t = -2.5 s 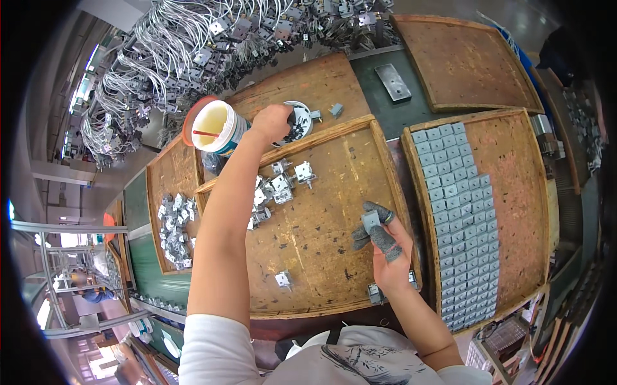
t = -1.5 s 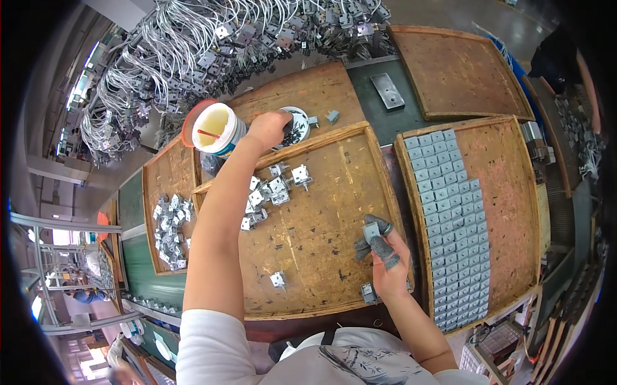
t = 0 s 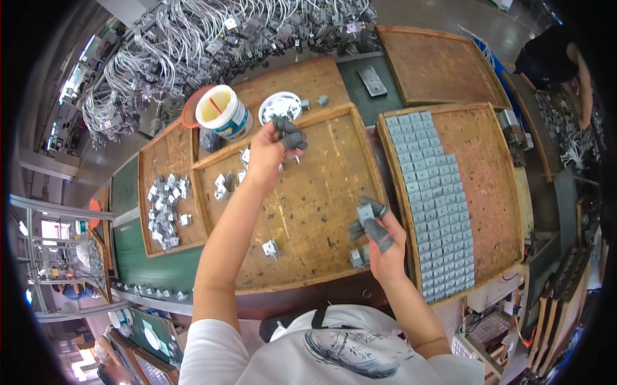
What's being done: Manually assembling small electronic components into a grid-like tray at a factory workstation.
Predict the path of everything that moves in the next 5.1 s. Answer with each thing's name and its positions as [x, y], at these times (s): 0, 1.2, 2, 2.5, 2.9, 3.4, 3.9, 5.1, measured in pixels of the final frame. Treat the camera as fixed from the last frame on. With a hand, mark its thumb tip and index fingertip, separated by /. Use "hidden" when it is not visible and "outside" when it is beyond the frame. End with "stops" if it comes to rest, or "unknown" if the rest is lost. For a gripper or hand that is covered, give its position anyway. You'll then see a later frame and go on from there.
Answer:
grey switch cover: [365, 214] [338, 271] [335, 285] [332, 292] [333, 292] [336, 288] hidden [335, 295]
left hand: [296, 134]/[293, 128] [316, 289]/[309, 275] [312, 294]/[312, 279] [314, 298]/[311, 282] [313, 297]/[312, 281] [316, 295]/[321, 285] [326, 294]/[331, 290] [323, 301]/[329, 273]
right hand: [372, 221]/[363, 201] [339, 279]/[338, 260] [346, 294]/[343, 281] [349, 298]/[343, 286] [349, 297]/[343, 288] [349, 293]/[349, 288] [354, 290]/[353, 284] [342, 300]/[337, 286]

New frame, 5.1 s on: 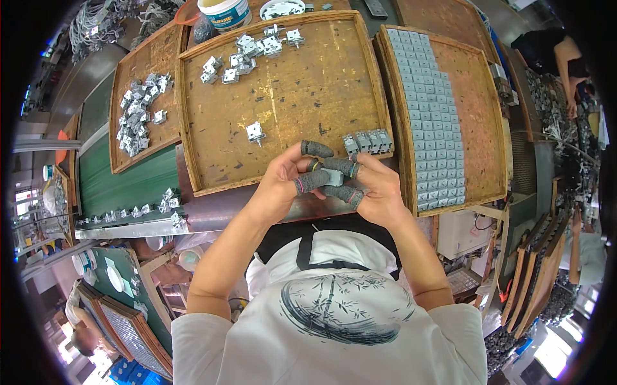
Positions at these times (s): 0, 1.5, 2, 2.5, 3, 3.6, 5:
grey switch cover: [333, 177] [330, 174] [337, 161] [329, 167] stops
left hand: [322, 177]/[326, 151] [305, 180]/[310, 169] [299, 167]/[306, 158] [310, 166]/[313, 154] [316, 168]/[318, 160] [314, 169]/[314, 156] [316, 172]/[313, 164]
right hand: [338, 188]/[335, 167] [338, 185]/[339, 172] [343, 174]/[343, 152] [339, 177]/[335, 157] [340, 180]/[336, 159] [338, 184]/[336, 166] [337, 181]/[331, 155]

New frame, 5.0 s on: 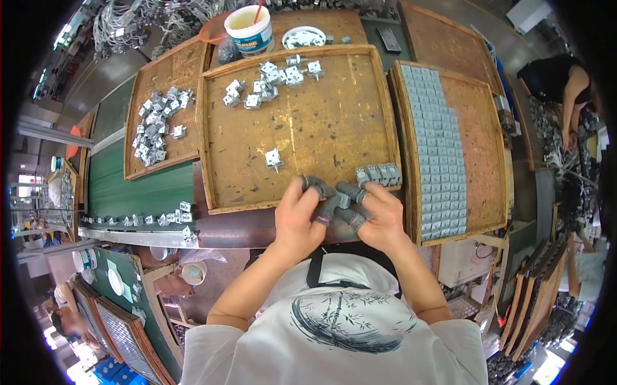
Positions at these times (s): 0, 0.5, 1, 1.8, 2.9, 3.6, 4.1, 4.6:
grey switch cover: [343, 200] [263, 140] [211, 38] [218, 27] hidden hidden hidden hidden
grey switch cover: [346, 39] [346, 39] [346, 39] [350, 45] [311, 160] [328, 181] [323, 185] [323, 184]
left hand: [329, 201]/[327, 194] [252, 168]/[251, 170] [217, 191]/[216, 190] [254, 174]/[253, 175] [280, 169]/[289, 162] [301, 185]/[306, 183] [305, 190]/[309, 182] [303, 195]/[307, 179]
right hand: [347, 211]/[344, 187] [269, 153]/[268, 132] [211, 37]/[222, 34] [357, 44]/[358, 35] [321, 173]/[318, 138] [330, 191]/[330, 167] [328, 194]/[323, 172] [327, 196]/[324, 172]

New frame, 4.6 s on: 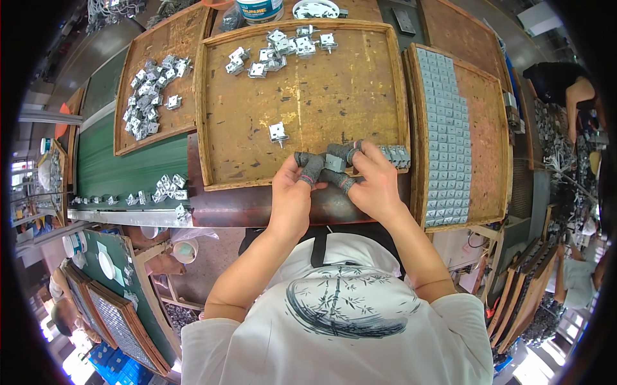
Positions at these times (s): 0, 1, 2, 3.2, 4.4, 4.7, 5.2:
grey switch cover: [335, 163] [337, 169] [340, 174] [347, 177] [373, 187] [343, 156] [366, 160]
metal switch body with shaft: [278, 132] [278, 132] [278, 132] [327, 176] [369, 183] [341, 152] [365, 156]
left hand: [312, 172]/[318, 156] [319, 167]/[317, 157] [327, 173]/[325, 157] [321, 190]/[332, 163] [372, 209]/[378, 169] [335, 165]/[341, 142] [297, 172]/[290, 159]
right hand: [339, 175]/[338, 150] [342, 176]/[342, 159] [342, 186]/[344, 166] [361, 190]/[363, 176] [367, 205]/[374, 192] [469, 107]/[469, 107] [468, 95]/[463, 93]

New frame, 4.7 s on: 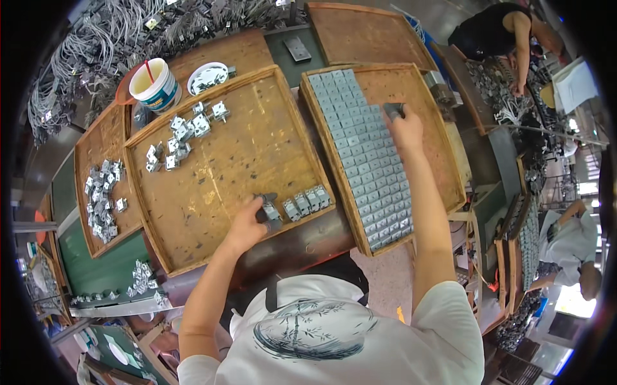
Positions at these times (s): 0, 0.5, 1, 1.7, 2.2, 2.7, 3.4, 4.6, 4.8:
grey switch cover: [272, 213] [289, 210] stops
metal switch body with shaft: [270, 209] [288, 206] stops
bunch of metal switch bodies: [142, 278] [142, 278] [146, 269] [132, 232] [145, 156] [150, 165] stops
grey switch cover: [390, 112] [394, 103] [408, 105] [405, 147] [367, 151] [357, 162] [303, 198] [283, 247] [287, 249]
metal switch body with shaft: hidden [127, 278] [127, 278] [127, 278] [127, 278] [127, 278] [161, 249] [271, 244] [282, 248]
left hand: [270, 220]/[270, 198] [239, 238]/[228, 230] [164, 263]/[140, 265] [142, 233]/[126, 231] [154, 161]/[137, 157] [144, 233]/[129, 227] [170, 245]/[166, 223] [287, 255]/[270, 221] [301, 264]/[284, 228]
right hand: [389, 110]/[390, 109] [390, 94]/[385, 93] [414, 93]/[408, 94] [411, 139]/[406, 136] [379, 146]/[371, 143] [369, 158]/[362, 149] [305, 196]/[303, 182] [293, 247]/[293, 228] [290, 264]/[291, 235]

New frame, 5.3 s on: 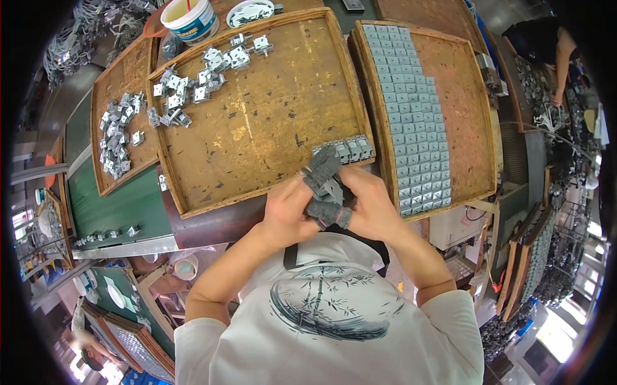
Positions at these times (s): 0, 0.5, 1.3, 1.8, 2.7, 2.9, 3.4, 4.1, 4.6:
grey switch cover: [332, 190] [294, 163] [307, 163] stops
metal switch body with shaft: [328, 187] [293, 159] [306, 158] stops
grey switch cover: hidden [431, 86] [416, 94] [373, 142] [327, 188] [328, 182] [325, 194] [190, 200] [194, 181]
metal switch body with shaft: [163, 182] [163, 182] [167, 172] [193, 176] [307, 188] [316, 183] [321, 192] [184, 201] [187, 183]
left hand: [331, 212]/[328, 167] [282, 177]/[296, 158] [168, 183]/[165, 178] [191, 186]/[206, 161] [296, 208]/[308, 180] [296, 207]/[310, 182] [328, 214]/[325, 168] [197, 206]/[176, 196] [199, 188]/[177, 179]
right hand: [322, 208]/[332, 183] [431, 86]/[436, 84] [418, 90]/[416, 79] [366, 140]/[366, 125] [341, 201]/[341, 187] [346, 194]/[342, 180] [321, 211]/[333, 186] [304, 177]/[295, 190] [297, 184]/[293, 196]

